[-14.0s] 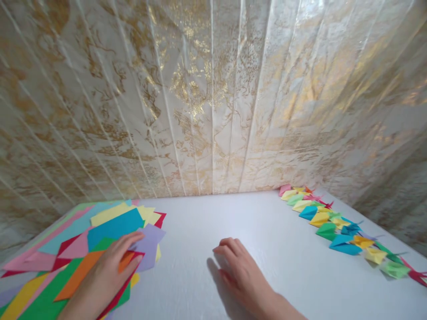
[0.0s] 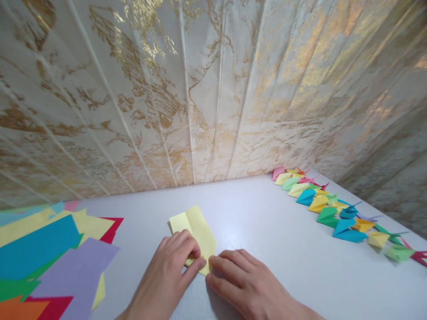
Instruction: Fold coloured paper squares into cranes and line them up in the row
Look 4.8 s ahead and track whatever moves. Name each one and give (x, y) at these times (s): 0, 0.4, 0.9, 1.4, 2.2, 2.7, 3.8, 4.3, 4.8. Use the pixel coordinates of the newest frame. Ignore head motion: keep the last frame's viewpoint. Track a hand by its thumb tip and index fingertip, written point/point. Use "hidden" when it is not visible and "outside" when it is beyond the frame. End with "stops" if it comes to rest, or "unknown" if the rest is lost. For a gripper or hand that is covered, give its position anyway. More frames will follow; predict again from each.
left hand: (200, 258)/(195, 266) (199, 257)/(198, 265) (198, 257)/(199, 265) (189, 264)/(198, 261) unknown
right hand: (214, 294)/(206, 282) (213, 293)/(206, 282) (212, 291)/(203, 282) (212, 292)/(204, 283) (218, 259)/(201, 264) (207, 257)/(208, 255) (210, 253)/(206, 251) (210, 254)/(203, 250) (203, 259)/(203, 249)

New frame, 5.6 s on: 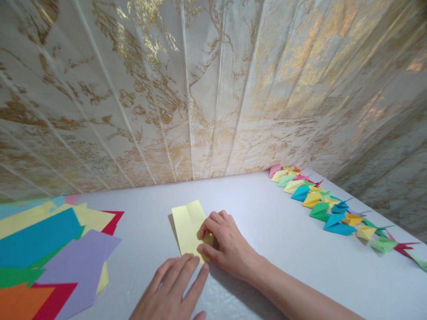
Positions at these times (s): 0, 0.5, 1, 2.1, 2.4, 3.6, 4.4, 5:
pale yellow paper sheet: (191, 230) (191, 229) (192, 230) (190, 227) (199, 219) (198, 237) stops
right hand: (202, 248)/(201, 241) (199, 251)/(202, 241) (204, 246)/(204, 232) (196, 274)/(201, 256) (206, 251)/(201, 254) (214, 270)/(205, 253) (213, 269)/(203, 254) (212, 273)/(205, 254)

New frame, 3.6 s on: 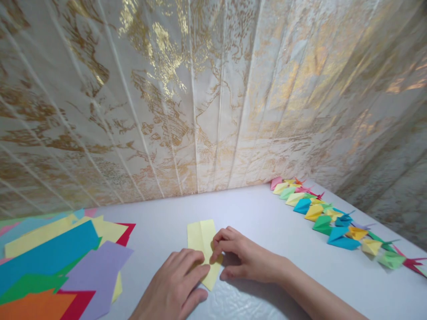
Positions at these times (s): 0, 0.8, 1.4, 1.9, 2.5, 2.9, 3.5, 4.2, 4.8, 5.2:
pale yellow paper sheet: (204, 249) (205, 249) (204, 247) (202, 244) (203, 243) (203, 243) (203, 244) (203, 241) (200, 245) (198, 241)
left hand: (203, 286)/(211, 277) (207, 281)/(208, 276) (211, 283)/(213, 271) (195, 265)/(191, 276) (196, 261)/(191, 272) (195, 261)/(193, 271) (187, 268)/(192, 271) (190, 262)/(201, 270) (199, 279)/(200, 281) (206, 274)/(207, 276)
right hand: (220, 282)/(211, 265) (219, 281)/(210, 266) (218, 285)/(211, 266) (214, 265)/(218, 263) (211, 261)/(218, 262) (210, 261)/(218, 261) (222, 262)/(216, 254) (218, 255)/(212, 265) (213, 270)/(212, 274) (216, 277)/(209, 269)

